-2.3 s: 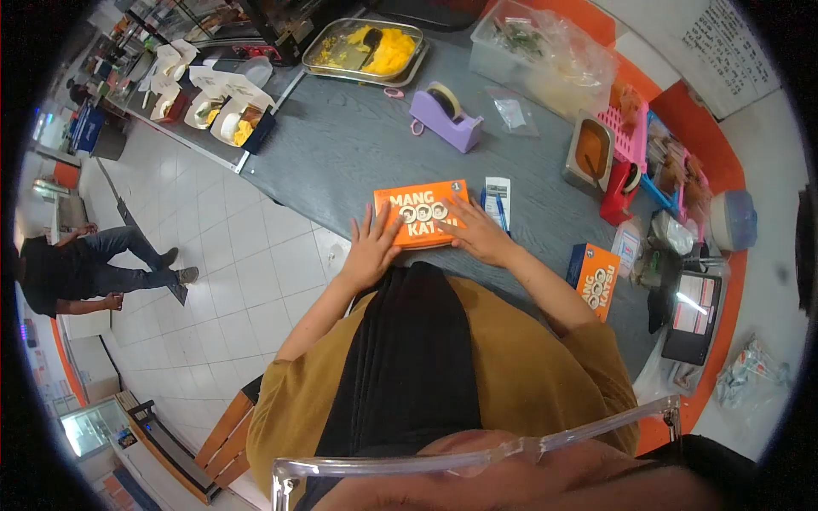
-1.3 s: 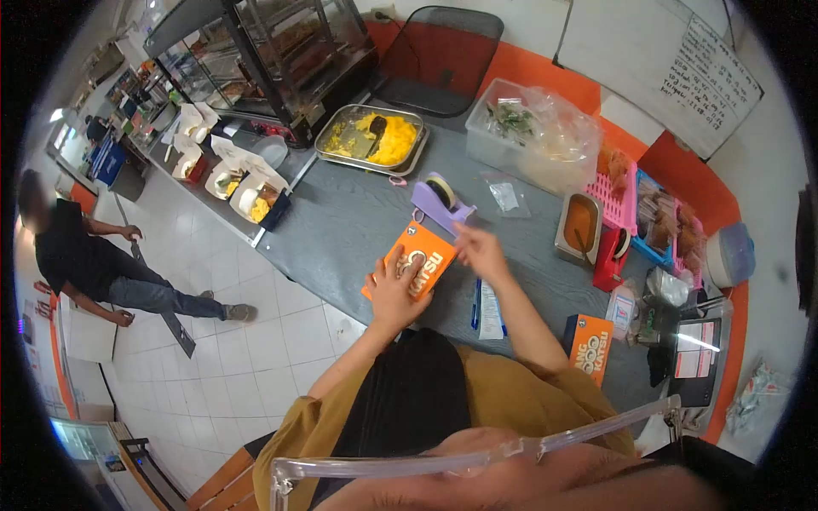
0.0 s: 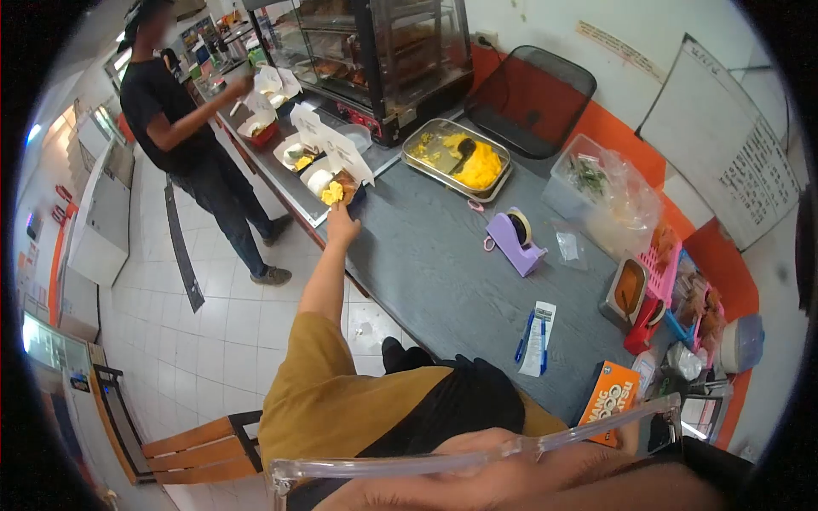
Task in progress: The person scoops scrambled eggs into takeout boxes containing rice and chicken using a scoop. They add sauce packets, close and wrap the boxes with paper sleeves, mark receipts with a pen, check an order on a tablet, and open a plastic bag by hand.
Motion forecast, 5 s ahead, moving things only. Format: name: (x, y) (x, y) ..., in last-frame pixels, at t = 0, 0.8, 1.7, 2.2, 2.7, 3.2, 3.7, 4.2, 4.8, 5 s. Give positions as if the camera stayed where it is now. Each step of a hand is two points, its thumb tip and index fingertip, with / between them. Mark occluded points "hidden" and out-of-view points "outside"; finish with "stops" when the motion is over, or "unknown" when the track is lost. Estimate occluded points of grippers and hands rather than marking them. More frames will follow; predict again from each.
orange and blue takeout box: (335, 184) (478, 313) (479, 314) (479, 314) (479, 314) (479, 314) (478, 315) (476, 313) (478, 317) (482, 318)
brown sauce packet: hidden hidden (519, 337) (525, 292) (518, 309) (502, 298) (486, 322) (486, 322) hidden hidden
clear packet of greens: hidden (461, 301) (498, 334) (470, 311) (426, 305) (476, 328) (483, 336) (483, 336) hidden hidden
left hand: (357, 222)/(341, 203) (454, 309)/(453, 301) (498, 338)/(503, 317) (464, 306)/(457, 301) (419, 303)/(415, 299) (467, 324)/(461, 312) (425, 286)/(431, 259) (433, 304)/(433, 296) (448, 341)/(433, 293) (451, 349)/(456, 297)
right hand: (613, 408)/(632, 394) (522, 337)/(520, 323) (526, 321)/(520, 323) (538, 293)/(534, 291) (535, 304)/(530, 301) (523, 306)/(516, 299) (530, 292)/(538, 271) (507, 313)/(514, 293) (500, 346)/(511, 309) (501, 351)/(509, 302)

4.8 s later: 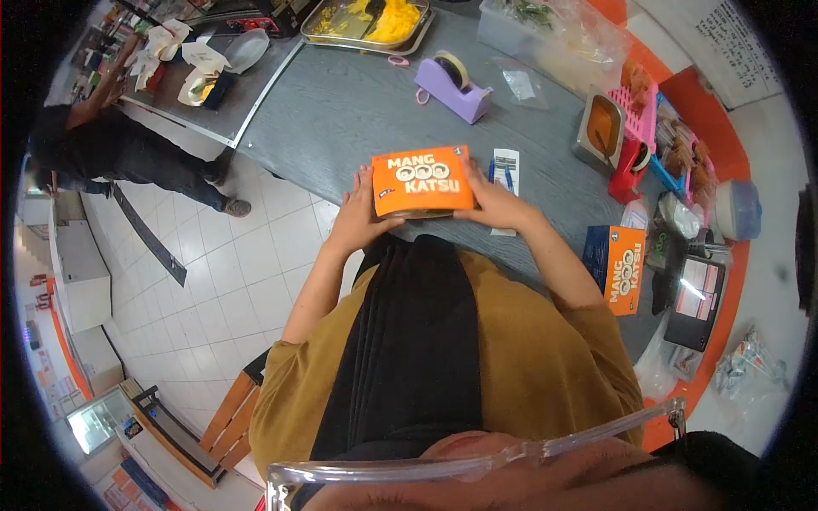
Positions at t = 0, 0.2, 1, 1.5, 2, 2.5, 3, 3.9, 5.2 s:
orange and blue takeout box: (422, 181) (423, 181) (415, 169) (415, 166) (405, 163) (445, 182) (528, 236) hidden (555, 225)
orange and blue takeout box: (204, 87) (204, 87) (204, 87) (204, 87) (204, 87) (204, 87) (204, 87) hidden (383, 160)
left hand: (397, 217)/(366, 168) (399, 226)/(388, 164) (411, 223)/(396, 181) (432, 193)/(436, 155) (430, 194)/(423, 150) (463, 226)/(458, 178) (488, 223)/(505, 207) (270, 71)/(267, 60) (343, 161)/(350, 149)
right hand: (459, 209)/(462, 163) (461, 215)/(456, 156) (459, 137)/(464, 106) (492, 96)/(487, 96) (438, 173)/(452, 126) (488, 203)/(520, 176) (539, 237)/(565, 227) (428, 212)/(445, 198) (397, 146)/(403, 140)

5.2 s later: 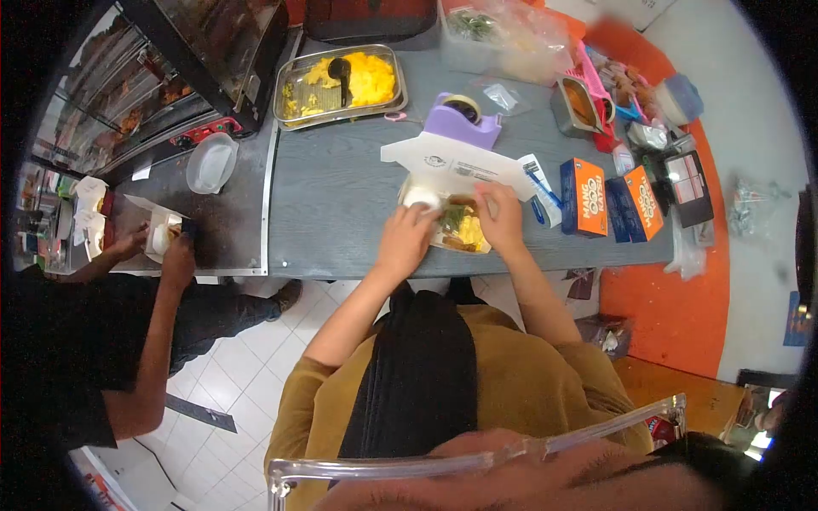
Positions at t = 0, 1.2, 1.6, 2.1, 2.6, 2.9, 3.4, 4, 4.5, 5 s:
orange and blue takeout box: (446, 215) (455, 214) (457, 217) (454, 213) (448, 208) (480, 205) (491, 205) stops
white paper receipt: (541, 188) (541, 188) (541, 188) (541, 188) (541, 182) (542, 178) (492, 207) stops
left hand: (431, 232)/(435, 218) (411, 205)/(409, 189) (417, 225)/(405, 185) (423, 247)/(432, 204) (437, 258)/(431, 220) (483, 256)/(474, 222) (491, 235)/(485, 204) (497, 241)/(482, 202) (497, 248)/(482, 200) (497, 253)/(479, 200)
right hand: (479, 197)/(482, 189) (487, 221)/(500, 206) (494, 222)/(495, 195) (467, 249)/(462, 207) (533, 198)/(540, 178) (546, 204)/(545, 192) (509, 131)/(511, 121) (496, 129)/(492, 131) (501, 201)/(496, 165) (502, 137)/(513, 118)

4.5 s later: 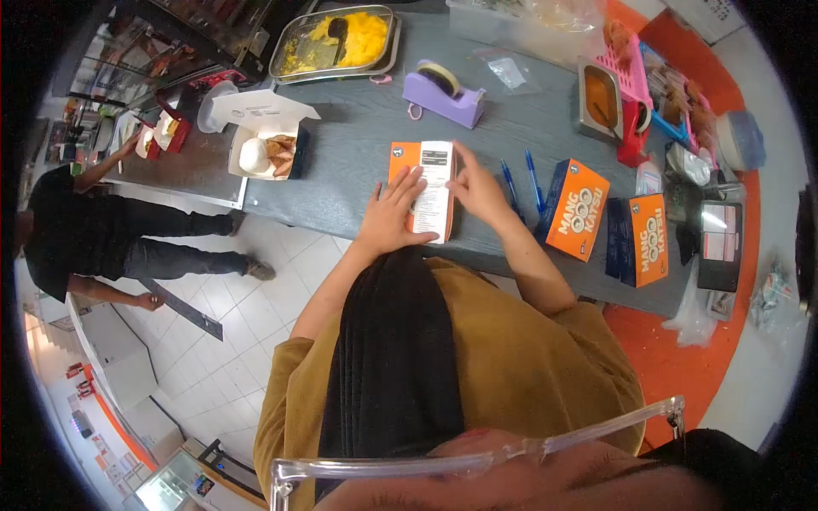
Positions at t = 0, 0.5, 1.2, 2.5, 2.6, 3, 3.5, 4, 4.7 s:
orange and blue takeout box: (422, 190) (417, 191) (419, 191) (406, 184) stops
orange and blue takeout box: (267, 148) (267, 148) (267, 148) (273, 150) (286, 152) (297, 151) stops
white paper receipt: (435, 190) (430, 190) (429, 189) hidden hidden (368, 151) stops
black-handled scoop: (339, 36) (339, 36) (339, 36) (329, 42) (331, 35) (338, 11) (299, 53) (286, 60) (283, 58)
left hand: (431, 236)/(424, 181) (430, 241)/(420, 180) (430, 240)/(419, 180) (237, 164)/(236, 152) (243, 167)/(246, 160) (245, 90)/(249, 80) (270, 97)/(272, 76) (269, 98)/(272, 77) (263, 98)/(260, 73)
right hand: (453, 186)/(457, 146) (474, 116)/(493, 96) (479, 115)/(478, 111) (344, 43)/(350, 36) (346, 38)/(354, 33) (345, 20)/(352, 20) (311, 60)/(315, 60) (296, 72)/(301, 70) (280, 74)/(302, 62)

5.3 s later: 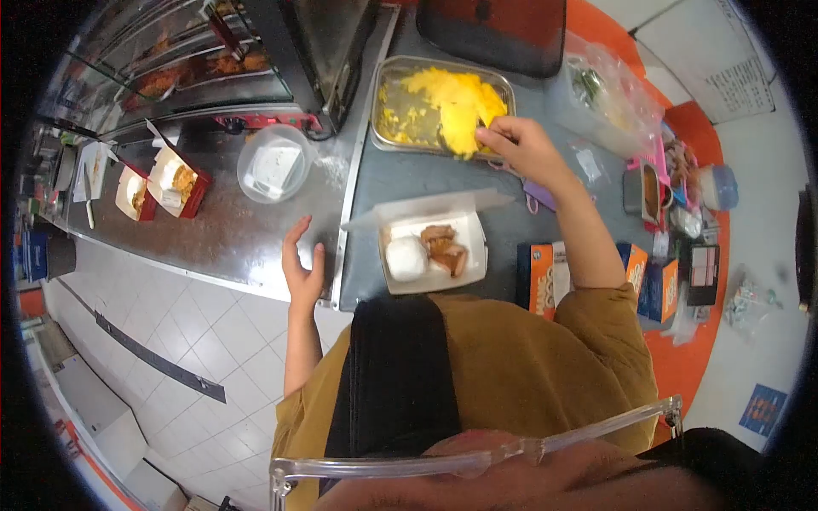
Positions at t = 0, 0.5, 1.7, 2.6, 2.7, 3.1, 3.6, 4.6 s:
black-handled scoop: (468, 138) (458, 238) (484, 120) (414, 133) (416, 127) (487, 196) (493, 170) (451, 88)
left hand: (318, 246)/(307, 223) (343, 263)/(339, 246) (382, 148)/(384, 131) (387, 139)/(384, 137) (357, 139)/(358, 139) (313, 239)/(317, 237) (311, 240)/(316, 238) (307, 262)/(307, 259)
right hand: (479, 136)/(490, 147) (481, 272)/(476, 257) (505, 136)/(504, 132) (433, 136)/(435, 135) (433, 130)/(432, 132) (513, 221)/(507, 217) (508, 215)/(500, 216) (604, 82)/(610, 78)

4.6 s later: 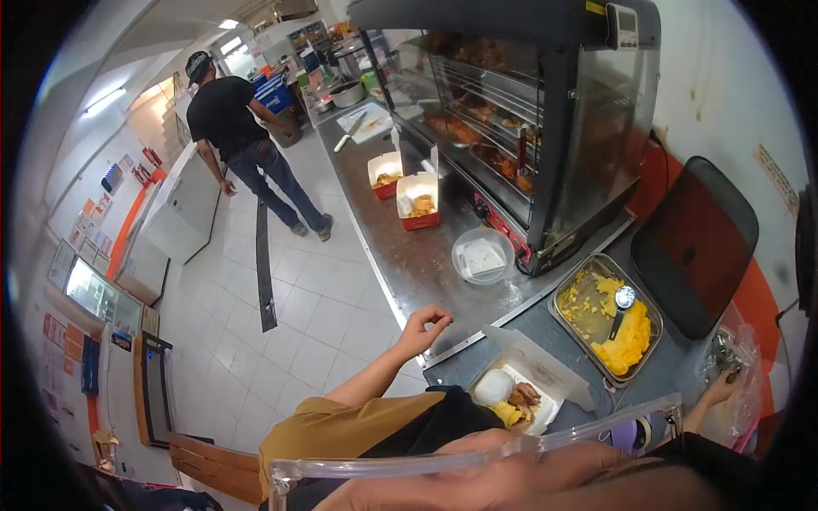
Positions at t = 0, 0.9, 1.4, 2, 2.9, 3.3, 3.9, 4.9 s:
orange and blue takeout box: hidden (556, 498) (565, 495) (580, 481) (579, 486) (579, 486) (583, 486) (582, 493)
white paper receipt: hidden hidden (575, 509) (592, 489) (586, 493) stops
clear packet of greens: (731, 370) (532, 420) (532, 420) (532, 420) (532, 420) hidden hidden hidden
brown sauce packet: hidden hidden hidden hidden (553, 500) (529, 400) (533, 413) (533, 413)
left hand: (448, 321)/(449, 320) (482, 356)/(484, 360) (555, 494)/(575, 477) (568, 491)/(590, 461) (564, 508)/(563, 505) (549, 403)/(545, 386) outside/(561, 510) outside
right hand: (731, 364)/(738, 362) (574, 481)/(587, 469) unknown

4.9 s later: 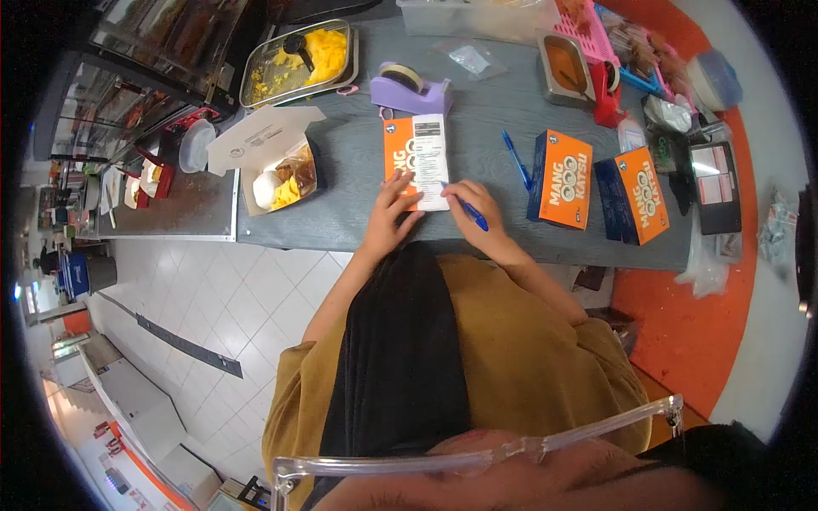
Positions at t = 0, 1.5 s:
orange and blue takeout box: (417, 162) (395, 159)
white paper receipt: (431, 161) (411, 152)
left hand: (420, 215)/(421, 196) (231, 191)/(218, 170)
right hand: (450, 199)/(447, 195) (290, 144)/(279, 108)

